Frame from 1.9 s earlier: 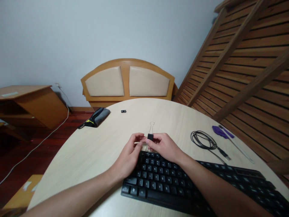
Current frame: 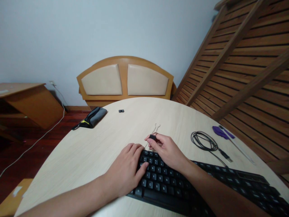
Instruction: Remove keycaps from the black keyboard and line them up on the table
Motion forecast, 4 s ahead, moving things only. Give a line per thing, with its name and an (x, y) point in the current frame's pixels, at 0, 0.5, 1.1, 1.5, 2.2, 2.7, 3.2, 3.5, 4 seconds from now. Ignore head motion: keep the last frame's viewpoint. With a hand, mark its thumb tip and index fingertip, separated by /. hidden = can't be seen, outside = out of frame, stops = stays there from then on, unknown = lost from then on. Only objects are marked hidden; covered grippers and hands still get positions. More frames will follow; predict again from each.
black binder clip: (153, 137) (151, 140) (148, 147) (150, 142) (150, 139) (152, 137) (153, 135) stops
left hand: (148, 163)/(148, 150) (147, 162)/(148, 150) (147, 163)/(148, 152) (147, 163)/(148, 151) (145, 153)/(146, 152) stops
right hand: (147, 139)/(145, 142) (146, 143)/(144, 145) (144, 150)/(140, 149) (145, 145)/(149, 153) (146, 143)/(146, 151) (146, 141)/(146, 148) stops

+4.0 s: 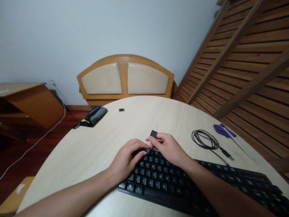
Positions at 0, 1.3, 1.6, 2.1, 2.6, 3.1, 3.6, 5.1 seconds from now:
black keycap: (148, 151) (147, 149) (140, 136) (133, 113) (126, 109) stops
left hand: (146, 151)/(152, 149) (145, 151)/(150, 148) (138, 138)/(140, 134) (132, 114)/(134, 112) (126, 109)/(127, 108) stops

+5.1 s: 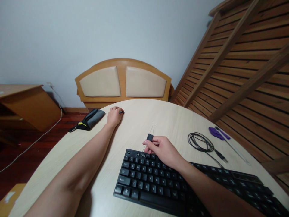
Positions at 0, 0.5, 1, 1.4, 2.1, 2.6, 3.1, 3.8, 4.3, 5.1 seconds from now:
black binder clip: (150, 137) (150, 137) (150, 138) (150, 137) (155, 133) (154, 136) (152, 137) (152, 137) (152, 138) (152, 141)
left hand: (122, 113)/(123, 111) (122, 113)/(123, 110) (124, 113)/(125, 111) (123, 113)/(124, 109) (135, 146)/(141, 139) (142, 158)/(145, 155) (145, 161)/(146, 156) unknown
right hand: (143, 142)/(143, 148) (143, 142)/(143, 148) (143, 142)/(143, 148) (143, 142)/(143, 148) (148, 134)/(148, 138) (147, 136)/(147, 141) (147, 138)/(146, 144) (147, 138)/(146, 144) (146, 139)/(146, 145) (146, 142)/(145, 148)

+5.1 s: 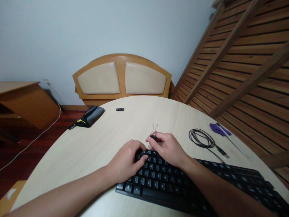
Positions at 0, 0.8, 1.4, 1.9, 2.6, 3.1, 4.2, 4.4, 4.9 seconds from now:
black keycap: (149, 152) (149, 152) (149, 152) (149, 152) (149, 152) (149, 151) (145, 146) stops
left hand: (145, 155)/(146, 151) (145, 156)/(146, 152) (145, 156)/(146, 152) (146, 156)/(147, 152) (146, 156)/(147, 152) (146, 154)/(147, 149) (143, 149)/(145, 145) stops

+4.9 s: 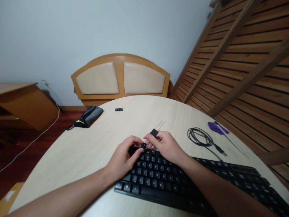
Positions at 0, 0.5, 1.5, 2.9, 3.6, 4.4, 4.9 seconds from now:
black keycap: (144, 145) (144, 147) (147, 151) (128, 108) (125, 109) stops
left hand: (141, 148)/(143, 145) (142, 149)/(146, 146) (145, 153)/(150, 151) (127, 109)/(128, 108) (125, 110)/(125, 108) stops
right hand: (145, 135)/(144, 140) (144, 137)/(145, 143) stops

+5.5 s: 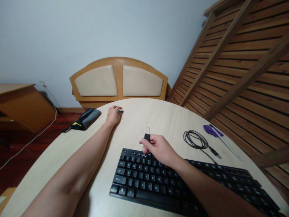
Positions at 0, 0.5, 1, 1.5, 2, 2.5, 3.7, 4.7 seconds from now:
black binder clip: (147, 137) (148, 135) (153, 138) (157, 143) (159, 138) (157, 142) (154, 144) (156, 140)
left hand: (121, 113)/(122, 109) (143, 133)/(145, 133) (139, 161)/(141, 155) (139, 163)/(142, 155) (140, 164)/(142, 155) (140, 163)/(140, 154) (140, 163)/(140, 153) (150, 159)/(149, 155)
right hand: (141, 140)/(141, 148) (143, 136)/(140, 143) (147, 142)/(150, 150) (151, 145)/(153, 153) (152, 140)/(150, 144) (151, 145)/(150, 151) (149, 148)/(158, 159) (151, 144)/(151, 152)

